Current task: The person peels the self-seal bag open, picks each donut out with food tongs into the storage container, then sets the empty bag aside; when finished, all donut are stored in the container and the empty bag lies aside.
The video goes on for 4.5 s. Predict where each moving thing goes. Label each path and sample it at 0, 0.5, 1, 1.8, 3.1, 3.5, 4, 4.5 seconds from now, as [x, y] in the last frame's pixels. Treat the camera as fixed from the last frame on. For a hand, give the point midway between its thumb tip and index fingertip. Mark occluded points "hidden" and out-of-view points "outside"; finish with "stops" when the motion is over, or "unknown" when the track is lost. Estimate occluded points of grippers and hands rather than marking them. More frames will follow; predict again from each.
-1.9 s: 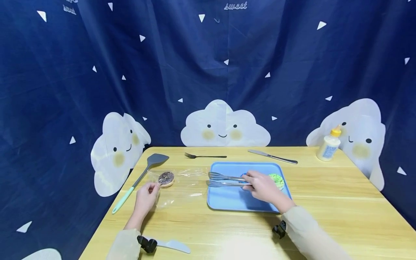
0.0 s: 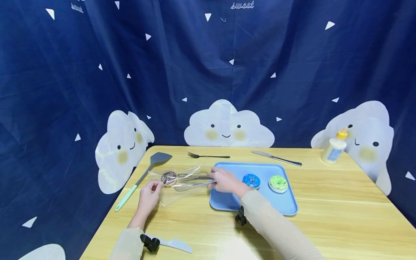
metal food tongs: [196, 181] [193, 181] [192, 180] [191, 181] [212, 182] [220, 183] [233, 183] [254, 185]
chocolate sprinkle donut: [169, 178] [169, 178] [169, 178] [167, 179] [187, 181] [194, 180] [206, 179] [225, 178]
right hand: [206, 182] [202, 183] [202, 183] [200, 185] [224, 187] [233, 187] [248, 189] [267, 191]

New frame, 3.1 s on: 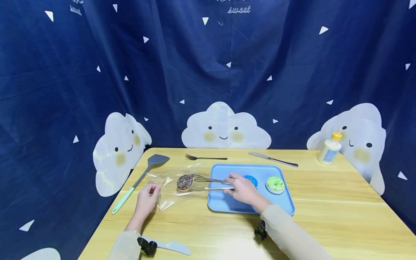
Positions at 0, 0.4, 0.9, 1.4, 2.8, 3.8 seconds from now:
metal food tongs: [210, 183] [218, 184] [231, 184] [251, 185] [262, 183] [320, 188]
chocolate sprinkle donut: [185, 182] [192, 182] [204, 180] [223, 179] [225, 183] [225, 183]
left hand: [157, 189] [158, 189] [158, 189] [157, 188] [158, 189] [147, 187]
right hand: [222, 188] [230, 188] [245, 190] [264, 192] [274, 191] [334, 201]

